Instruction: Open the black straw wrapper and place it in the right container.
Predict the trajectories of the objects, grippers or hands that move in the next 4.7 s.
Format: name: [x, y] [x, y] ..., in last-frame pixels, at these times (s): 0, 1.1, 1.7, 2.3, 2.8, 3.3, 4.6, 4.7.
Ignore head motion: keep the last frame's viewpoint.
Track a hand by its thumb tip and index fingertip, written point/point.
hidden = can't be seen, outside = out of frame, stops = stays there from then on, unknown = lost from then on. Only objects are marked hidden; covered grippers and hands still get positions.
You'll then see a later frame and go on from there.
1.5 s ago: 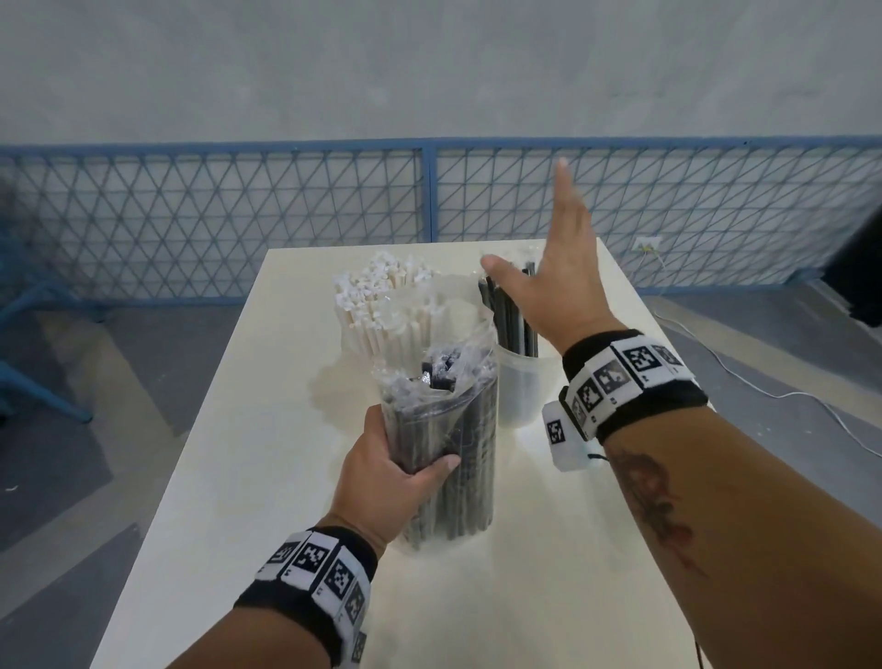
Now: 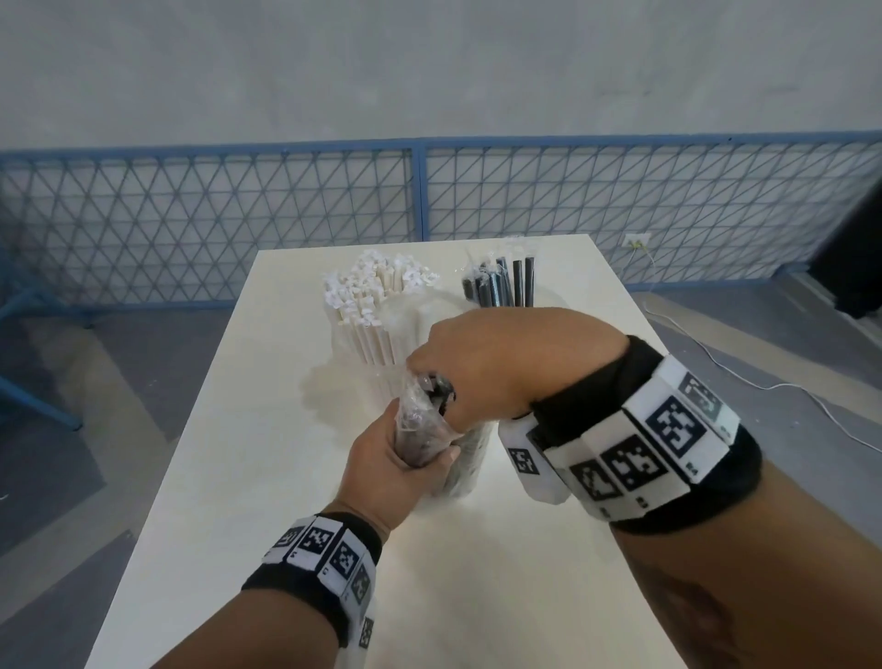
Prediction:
clear plastic bag for black straws: [434, 428] [458, 425] [441, 441] [432, 418] [441, 417] [450, 417] [450, 442] [451, 444]
bunch of black straws: hidden [455, 364] [418, 348] [610, 123] [514, 295] hidden hidden hidden
left hand: [449, 457]/[439, 422] [458, 470]/[442, 435] [457, 466]/[435, 425] [438, 465]/[423, 437] [446, 477]/[421, 434] [453, 471]/[431, 429] [456, 454]/[419, 412] [472, 464]/[426, 409]
right hand: [437, 414]/[410, 380] [453, 339]/[429, 317] [376, 377]/[407, 362] [595, 42]/[632, 44] [499, 308]/[524, 306] [458, 235]/[471, 177] [432, 435]/[432, 399] [420, 437]/[424, 402]

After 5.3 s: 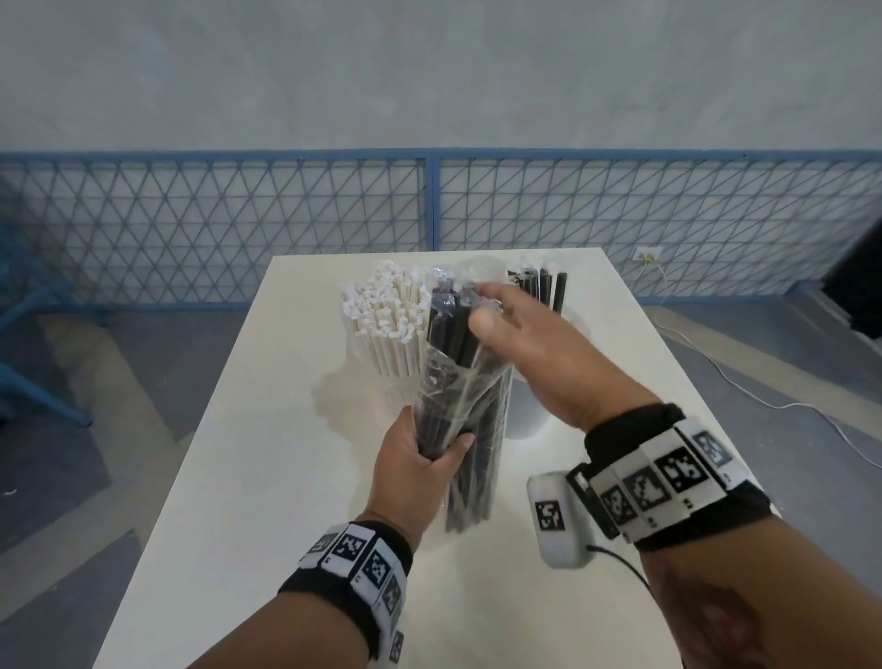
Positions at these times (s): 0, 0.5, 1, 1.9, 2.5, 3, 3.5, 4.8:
clear plastic bag for black straws: [463, 407] [467, 428] [467, 404] [464, 400] [458, 397] [459, 422] [460, 433] [479, 457]
bunch of black straws: [448, 361] [508, 250] [587, 268] hidden hidden hidden hidden hidden
bunch of black straws: hidden hidden hidden hidden hidden [465, 408] [474, 427] [488, 472]
left hand: [468, 438]/[452, 418] [473, 468]/[454, 442] [460, 458]/[443, 444] [461, 461]/[444, 427] [472, 453]/[462, 431] [507, 446]/[462, 432] [484, 484]/[481, 442] [466, 411]/[463, 400]
right hand: [454, 321]/[458, 302] [480, 195]/[490, 187] [562, 233]/[582, 215] [511, 268]/[499, 252] [467, 363]/[479, 320] [510, 402]/[471, 364] [449, 473]/[434, 373] [450, 429]/[463, 368]

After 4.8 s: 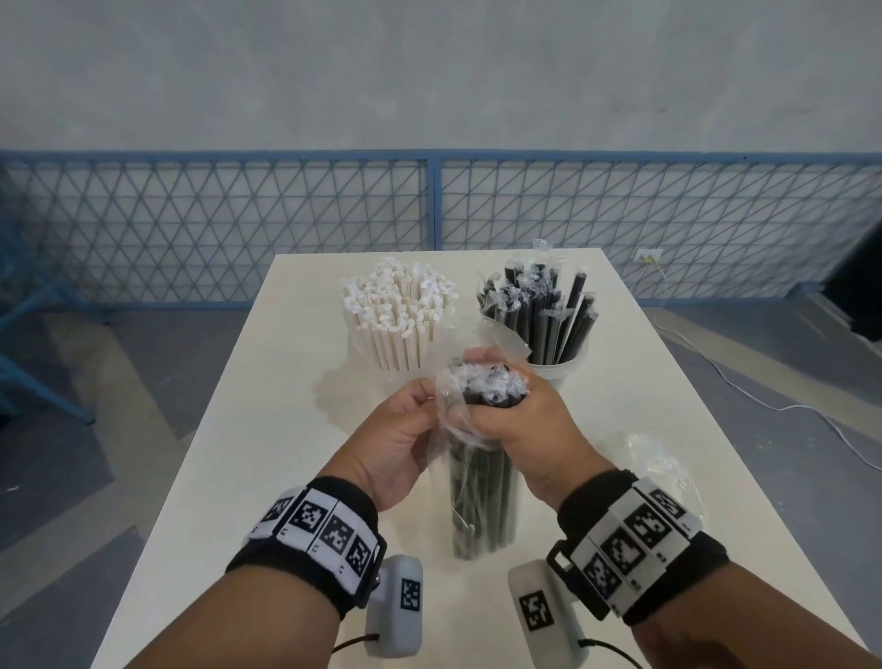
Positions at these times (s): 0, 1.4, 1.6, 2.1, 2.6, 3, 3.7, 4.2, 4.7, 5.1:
clear plastic bag for black straws: [477, 448] [481, 458] [488, 484] [540, 479] [540, 479] [540, 479] [540, 479] [540, 479] [540, 479] [511, 493]
clear container of black straws: [540, 352] [540, 352] [540, 352] [540, 350] [545, 350] [546, 351] [547, 371] [546, 344] [536, 341] [536, 341]
bunch of black straws: [485, 462] [615, 256] [636, 245] [634, 257] [553, 312] hidden hidden hidden hidden hidden
bunch of black straws: hidden [468, 464] [468, 480] hidden hidden hidden hidden hidden [486, 475] [491, 490]
single wrapped black straw: hidden [508, 452] [560, 456] [560, 456] [560, 456] [560, 456] [560, 456] [560, 456] [560, 456] [536, 491]
left hand: [464, 404]/[461, 394] [462, 501]/[468, 435] [472, 495]/[468, 422] [515, 334]/[483, 345] [507, 354]/[491, 340] [498, 353]/[480, 327] [492, 346]/[463, 327] [496, 349]/[499, 346] [504, 377]/[501, 391] [472, 516]/[460, 479]
right hand: [448, 420]/[461, 361] [624, 146]/[629, 146] [657, 132]/[670, 124] [660, 150]/[680, 148] [525, 272]/[574, 212] [494, 255]/[488, 223] [471, 298]/[489, 256] [514, 272]/[531, 253] [592, 258]/[589, 227] [551, 451]/[583, 462]

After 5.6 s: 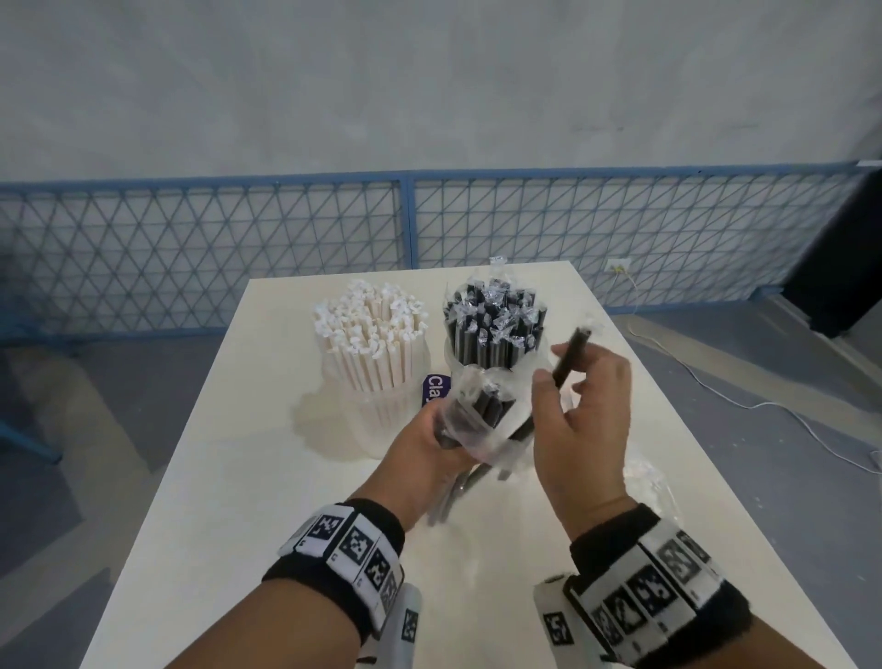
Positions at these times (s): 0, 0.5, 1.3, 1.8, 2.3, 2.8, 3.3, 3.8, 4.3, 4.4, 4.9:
clear plastic bag for black straws: [480, 421] [463, 417] [461, 447] [479, 535] [499, 499] stops
bunch of black straws: [475, 428] [463, 432] [472, 455] [495, 351] [560, 293] [538, 316] [515, 323] [585, 236] [564, 252] [560, 266] [524, 315]
single wrapped black straw: [540, 403] [514, 393] [487, 415] [518, 277] [623, 222] [601, 265] hidden hidden hidden hidden hidden
left hand: [494, 450]/[485, 426] [466, 440]/[466, 420] [477, 478]/[484, 419] [494, 543]/[494, 527] [452, 420]/[446, 417] [491, 384]/[502, 391] [467, 379]/[476, 380] [487, 361]/[439, 372] [492, 365]/[461, 331] [486, 361]/[455, 334] [500, 350]/[483, 349]
right hand: [542, 369]/[549, 349] [505, 395]/[513, 388] [451, 457]/[451, 415] [455, 281]/[470, 266] [562, 198]/[616, 155] [550, 240]/[658, 144] [546, 239]/[652, 154] [554, 204]/[565, 187] [545, 210]/[558, 200] [538, 231]/[550, 225] [513, 224]/[551, 155]

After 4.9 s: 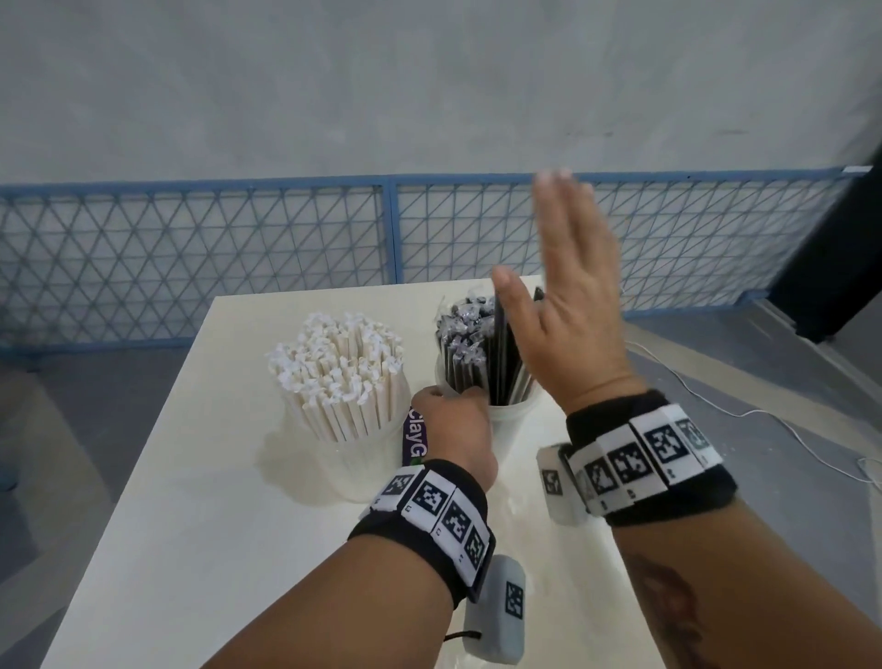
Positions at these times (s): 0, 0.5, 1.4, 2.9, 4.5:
clear plastic bag for black straws: [484, 623] [484, 623] [484, 623] [506, 588] [538, 556]
clear container of black straws: [491, 393] [471, 382] [483, 402] [484, 395] [484, 395]
crumpled clear plastic wrapper: [639, 557] [639, 557] [639, 557] [639, 557] [521, 486]
left hand: [486, 393]/[468, 389] [481, 384]/[479, 394] [494, 401]/[464, 411] [518, 521]/[490, 453] [529, 515]/[513, 474]
right hand: [499, 262]/[545, 181] [463, 329]/[474, 286] [478, 282]/[489, 264] [495, 551]/[510, 559] [520, 488]/[549, 480]

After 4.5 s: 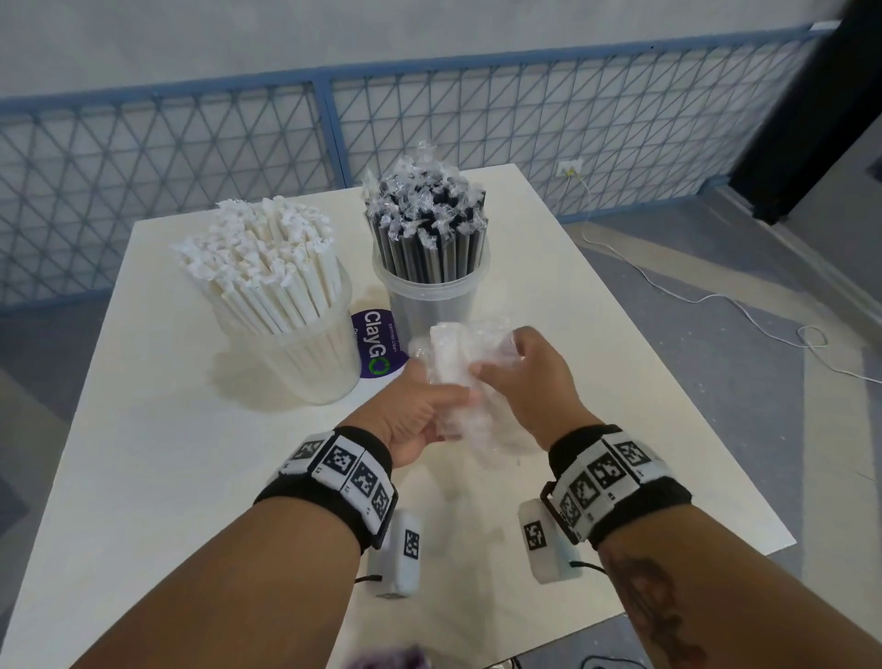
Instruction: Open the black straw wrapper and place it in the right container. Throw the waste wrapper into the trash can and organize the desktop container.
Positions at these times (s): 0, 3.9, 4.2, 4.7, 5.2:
clear container of white straws: [278, 306] [278, 306] [278, 306] [278, 306] [272, 277]

